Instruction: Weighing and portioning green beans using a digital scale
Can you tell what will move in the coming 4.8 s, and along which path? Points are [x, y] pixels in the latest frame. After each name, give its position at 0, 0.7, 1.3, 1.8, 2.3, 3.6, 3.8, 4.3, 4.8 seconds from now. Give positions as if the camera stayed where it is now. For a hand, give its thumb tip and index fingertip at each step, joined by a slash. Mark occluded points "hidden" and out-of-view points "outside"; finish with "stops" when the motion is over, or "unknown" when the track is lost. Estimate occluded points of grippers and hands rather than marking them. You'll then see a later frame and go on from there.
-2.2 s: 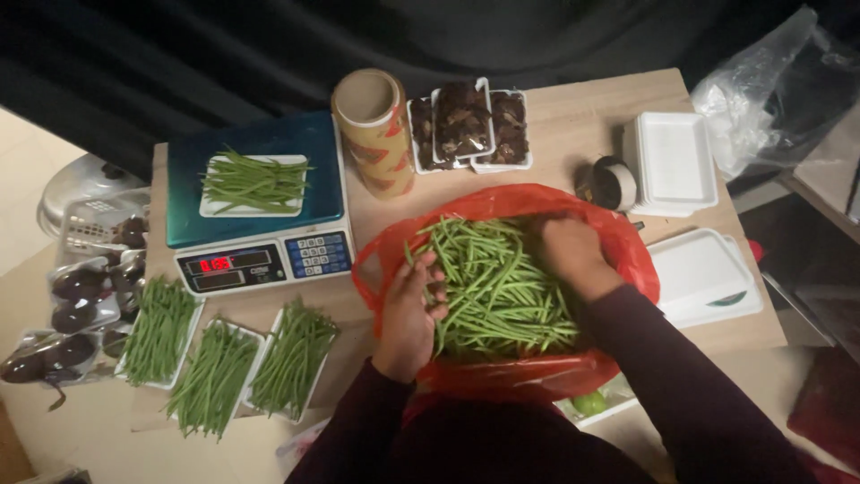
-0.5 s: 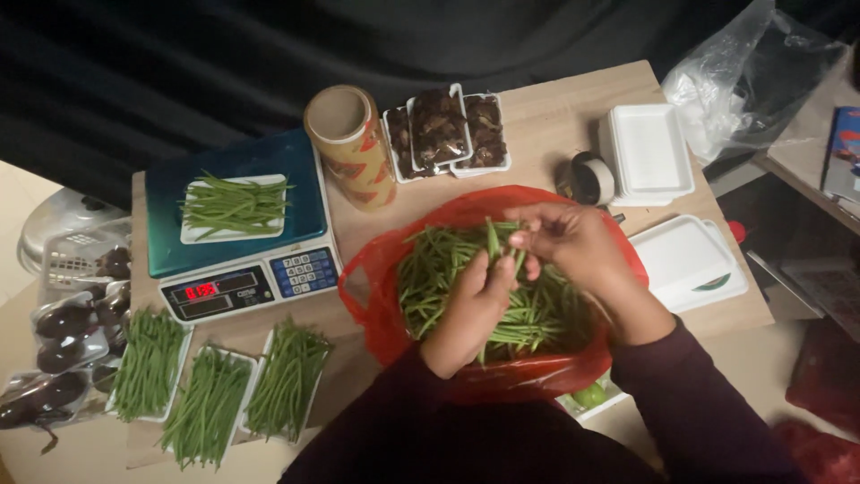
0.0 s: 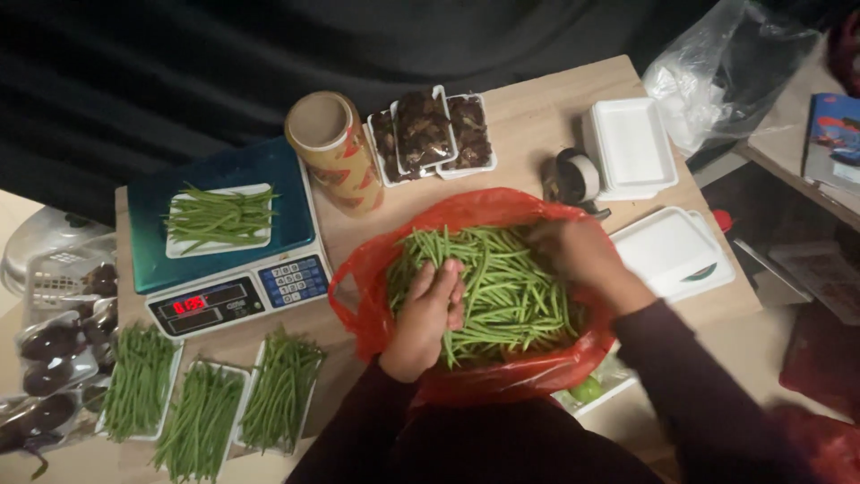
bunch of green beans: [445, 302] [479, 306] [507, 319] [508, 306] [465, 304] [446, 302] [424, 301] [423, 304] [462, 312]
left hand: [449, 259]/[463, 271] [465, 272]/[485, 259] [499, 284]/[509, 279] [500, 279]/[502, 259] [460, 270]/[467, 263] [440, 279]/[449, 271] [414, 271]/[424, 260] [421, 278]/[427, 269] [472, 281]/[480, 276]
right hand: [541, 248]/[536, 241] [531, 331]/[530, 332] [579, 223]/[581, 225] [581, 323]/[558, 318] [503, 230]/[514, 229] [472, 363]/[483, 357] [508, 294]/[504, 283] [541, 262]/[537, 261] [522, 324]/[515, 308]

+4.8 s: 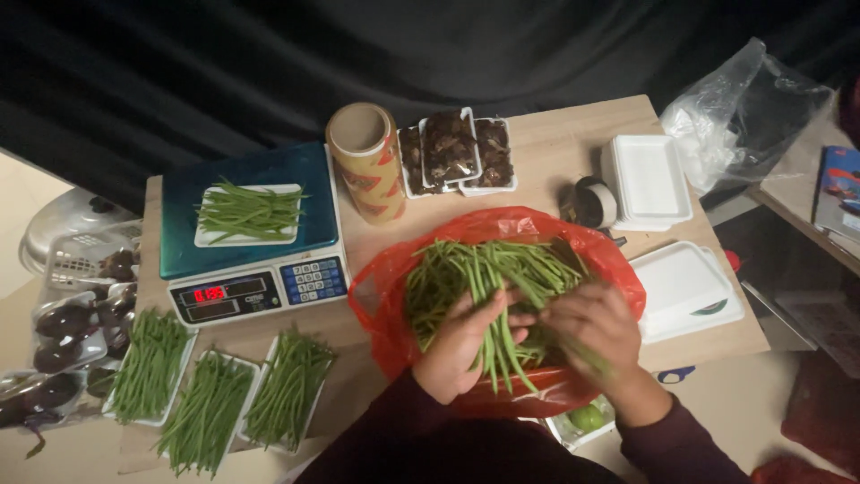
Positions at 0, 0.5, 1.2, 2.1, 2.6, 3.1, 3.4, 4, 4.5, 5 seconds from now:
bunch of green beans: [492, 320] [493, 326] [487, 310] [449, 308] [256, 298] [210, 211] [245, 208] [246, 204] hidden hidden
left hand: [505, 291]/[511, 288] [499, 304]/[504, 292] [496, 290]/[497, 281] [417, 278]/[396, 261] [233, 279]/[244, 266] [194, 242]/[129, 219] [247, 215]/[215, 182] [245, 228]/[211, 199] [278, 295]/[278, 271] [369, 309]/[373, 298]
right hand: [552, 336]/[545, 320] [532, 341]/[520, 328] [569, 232]/[572, 229] [440, 286]/[432, 274] [259, 310]/[266, 302] [244, 210]/[260, 195] [260, 217]/[258, 186] [246, 187]/[241, 183] [267, 179]/[253, 162] [665, 250]/[659, 246]

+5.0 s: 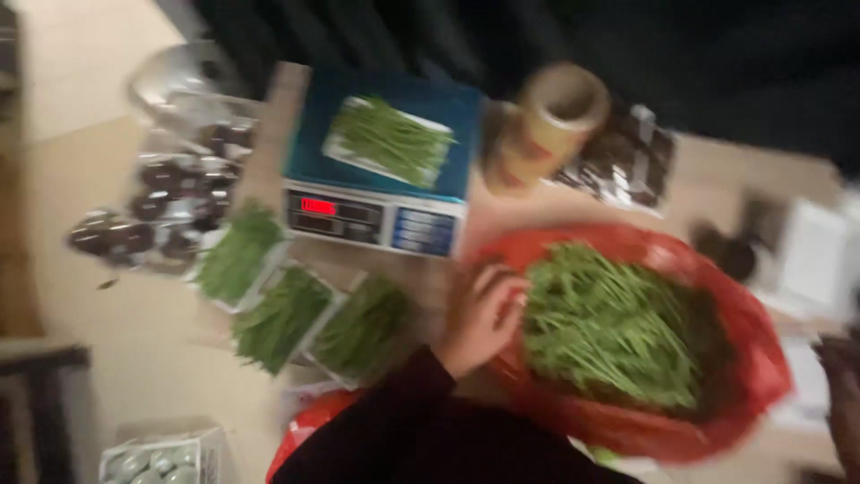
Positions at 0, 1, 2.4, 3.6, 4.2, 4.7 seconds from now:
small bunch of green beans: hidden [728, 318] [640, 289] [594, 281] [648, 321] [648, 331]
left hand: [519, 299]/[528, 290] [705, 331]/[713, 311] [641, 292]/[655, 282] [592, 265]/[607, 280] [646, 312]/[651, 297] [662, 321]/[673, 327]
right hand: [831, 350]/[821, 342] [749, 347]/[743, 335] [695, 345]/[697, 339] [654, 312]/[652, 303] [712, 411]/[725, 408] [666, 438]/[672, 404]

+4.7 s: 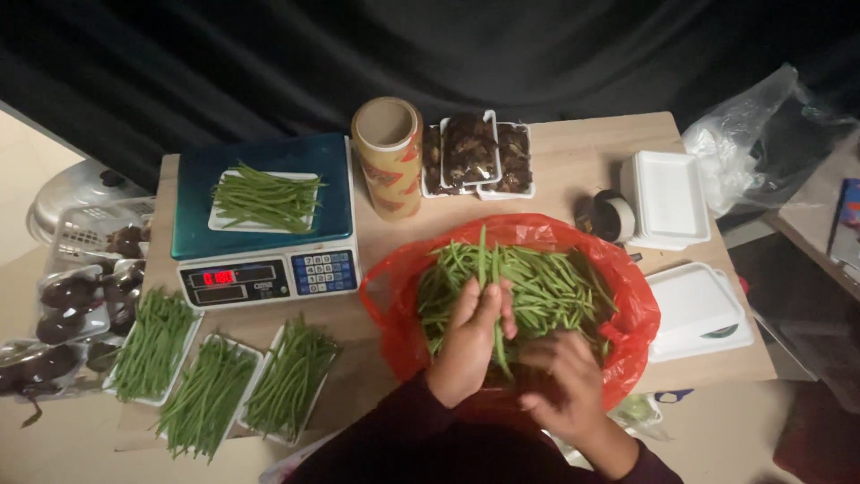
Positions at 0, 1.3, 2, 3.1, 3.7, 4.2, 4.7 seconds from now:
small bunch of green beans: [490, 298] [514, 311] [471, 285] hidden hidden hidden hidden
left hand: [496, 287]/[512, 289] [512, 292]/[524, 295] [459, 272]/[475, 269] [297, 280]/[290, 274] [292, 296]/[285, 291] [331, 308]/[325, 298] [366, 322]/[349, 304]
right hand: [516, 386]/[523, 355] [635, 344]/[629, 342] [501, 293]/[488, 278] [274, 162]/[288, 165] [271, 151]/[295, 153] [307, 176]/[305, 170] [702, 313]/[699, 303]

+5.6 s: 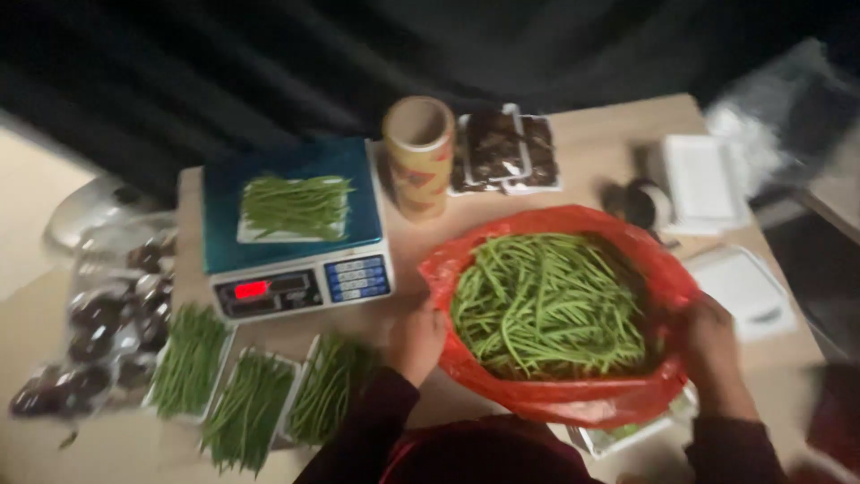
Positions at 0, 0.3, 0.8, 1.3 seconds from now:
red plastic bag of green beans: [559, 312] [580, 314] [680, 268] [714, 64]
left hand: [437, 315]/[437, 308] [454, 334]/[458, 332] [546, 201]/[556, 187] [662, 7]/[665, 16]
right hand: [674, 334]/[672, 334] [700, 305]/[692, 287] unknown

